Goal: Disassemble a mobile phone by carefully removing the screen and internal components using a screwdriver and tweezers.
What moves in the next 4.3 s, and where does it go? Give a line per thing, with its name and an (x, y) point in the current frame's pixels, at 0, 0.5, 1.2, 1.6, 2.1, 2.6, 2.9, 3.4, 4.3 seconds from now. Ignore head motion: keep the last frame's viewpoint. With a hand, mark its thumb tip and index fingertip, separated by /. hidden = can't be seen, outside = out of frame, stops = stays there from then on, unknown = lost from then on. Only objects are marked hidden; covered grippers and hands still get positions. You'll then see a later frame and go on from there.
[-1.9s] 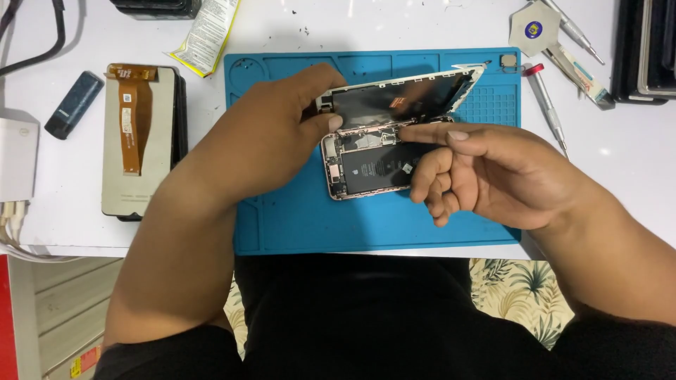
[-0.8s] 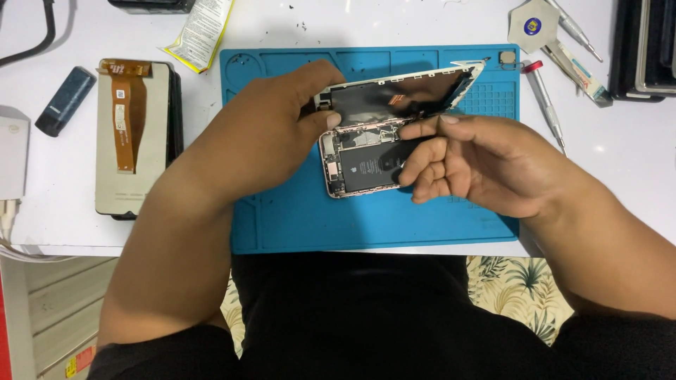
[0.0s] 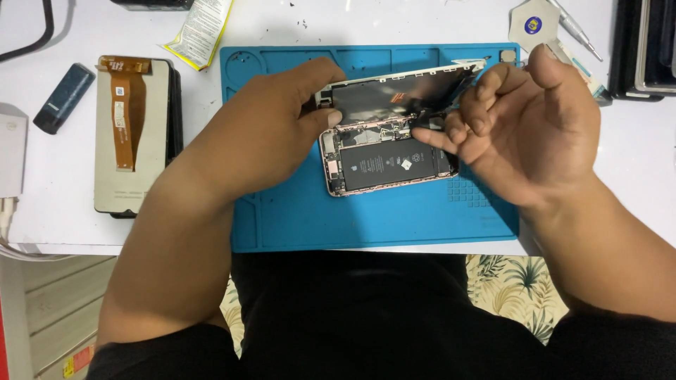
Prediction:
right hand: (541, 54)/(487, 96) (535, 52)/(483, 97) (531, 56)/(476, 106) (526, 59)/(470, 108) (523, 78)/(474, 114) (450, 152)/(410, 164) (470, 168)/(456, 167) (571, 49)/(583, 39) (585, 88)/(579, 107)

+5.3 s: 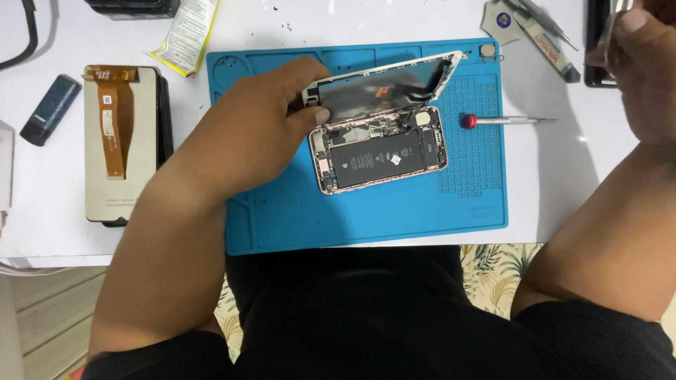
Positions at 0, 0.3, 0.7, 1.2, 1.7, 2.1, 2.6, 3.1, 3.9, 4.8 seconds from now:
curved metal tweezers: (609, 32) (563, 71) (425, 147) (380, 149) (379, 150) (372, 161) (361, 154) (361, 157) (359, 156) (364, 166)
right hand: (623, 21)/(622, 12) (525, 96)/(538, 79) (409, 159)/(403, 154) (370, 159)/(375, 147) (395, 156)/(390, 152) (376, 165)/(381, 156) (368, 160)/(375, 149) (367, 162)/(374, 150) (366, 160)/(374, 155) (360, 170)/(372, 159)

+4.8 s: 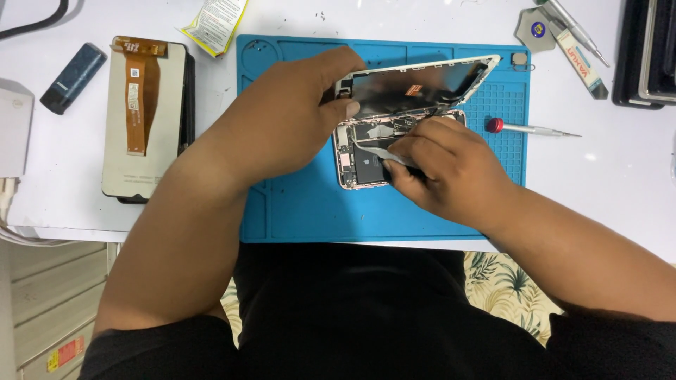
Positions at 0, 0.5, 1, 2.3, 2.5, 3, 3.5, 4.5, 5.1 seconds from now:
white phone screen assembly: (415, 88) (425, 66) (414, 51) (398, 55) stops
open pink phone body with battery: (388, 151) (388, 151) (388, 151) (388, 151) (388, 151) (388, 151) (422, 154) (409, 176) (398, 181)
curved metal tweezers: (399, 159) (601, 32) (527, 23) (491, 42) (489, 42) (545, 35) (530, 79) (443, 160) (432, 193)
left hand: (353, 100)/(367, 86) (355, 80)/(362, 63) (349, 42)/(341, 1) (309, 50)/outside (307, 49)/outside (399, 151)/(409, 89) (370, 190)/(408, 130) (358, 170)/(387, 135) (353, 164)/(348, 142)
right hand: (386, 164)/(399, 154) (564, 64)/(589, 28) (508, 36)/(499, 64) (484, 54)/(468, 62) (485, 53)/(466, 57) (540, 43)/(537, 39) (503, 89)/(505, 88) (428, 169)/(437, 174) (433, 204)/(436, 209)

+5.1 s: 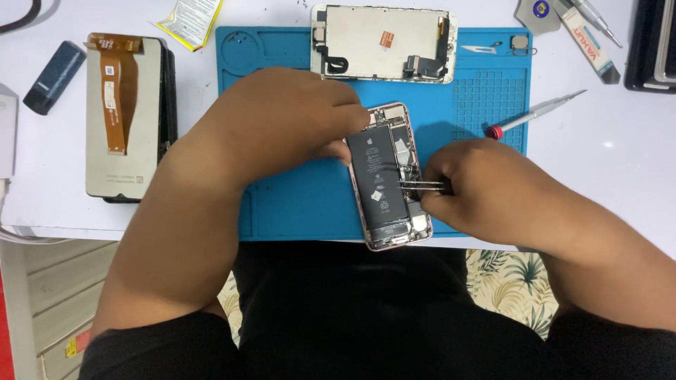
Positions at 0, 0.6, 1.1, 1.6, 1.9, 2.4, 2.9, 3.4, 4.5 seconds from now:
open pink phone body with battery: (389, 176) (389, 178) (395, 176) (393, 171) (402, 166) (401, 173) (400, 177) (390, 185) (400, 176)
curved metal tweezers: (433, 186) (488, 105) (483, 92) (501, 76) stops
green-capped silver screwdriver: (594, 18) (594, 18) (594, 18) (594, 18) (594, 18) (559, 44) (526, 69) (495, 93) (513, 86)
left hand: (349, 157)/(343, 134) (348, 146)/(345, 131) (343, 127)/(351, 125) (347, 142)/(358, 119) (355, 160)/(374, 115) (358, 167)/(378, 117) (355, 171)/(374, 123) (353, 187)/(365, 131) (338, 118)/(353, 119)
right hand: (434, 197)/(438, 203) (484, 120)/(478, 107) (504, 99)/(484, 77) (522, 79)/(514, 47) (643, 3)/(638, 17) unknown

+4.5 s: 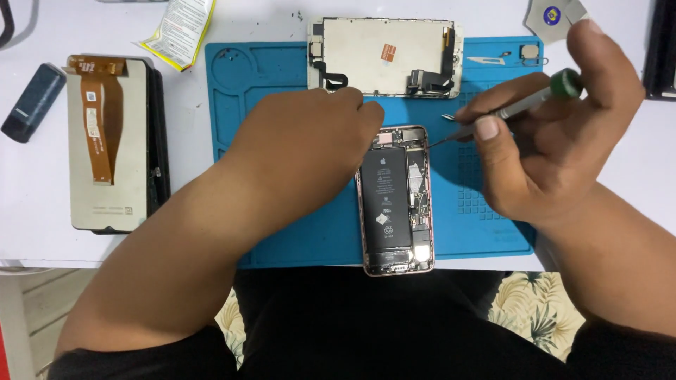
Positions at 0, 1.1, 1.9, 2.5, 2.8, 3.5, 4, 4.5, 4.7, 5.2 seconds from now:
green-capped silver screwdriver: (507, 112) (468, 139) (469, 130) (463, 141) (458, 143) (489, 112) (510, 104) (502, 90) stops
left hand: (331, 140)/(346, 141) (347, 145)/(346, 146) (346, 140)/(343, 143) (284, 27)/(284, 74) (306, 15)/(295, 54) (377, 87)/(377, 84) (414, 152)/(404, 136) (297, 108)/(296, 131) (298, 110)/(296, 130) (369, 101)/(354, 107)
right hand: (488, 123)/(578, 46) (442, 148)/(462, 126) (468, 138)/(467, 108) (450, 145)/(458, 126) (446, 150)/(457, 125) (491, 117)/(538, 44) (507, 112)/(582, 31) (513, 85)/(533, 55) (517, 80)/(515, 63) (509, 90)/(557, 44)

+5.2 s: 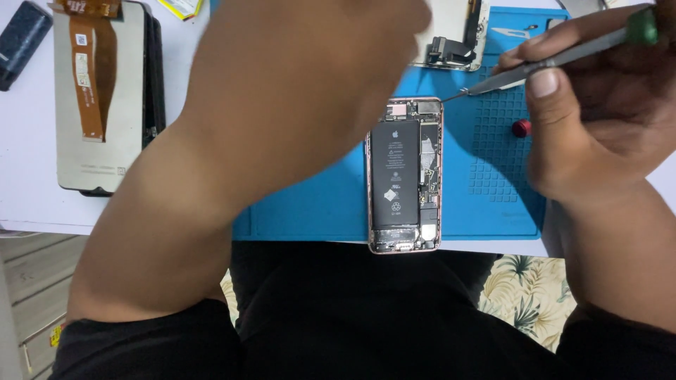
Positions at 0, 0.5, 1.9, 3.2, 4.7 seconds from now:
green-capped silver screwdriver: (549, 63) (533, 71) (529, 71) (483, 96) (508, 74)
left hand: (392, 73)/(377, 78) (281, 76)/(294, 86) (348, 69)/(340, 88) (308, 139)/(314, 174) (404, 97)/(386, 115)
right hand: (545, 68)/(613, 15) (515, 80)/outside (511, 78)/outside (476, 104)/(538, 45) (500, 87)/(582, 12)

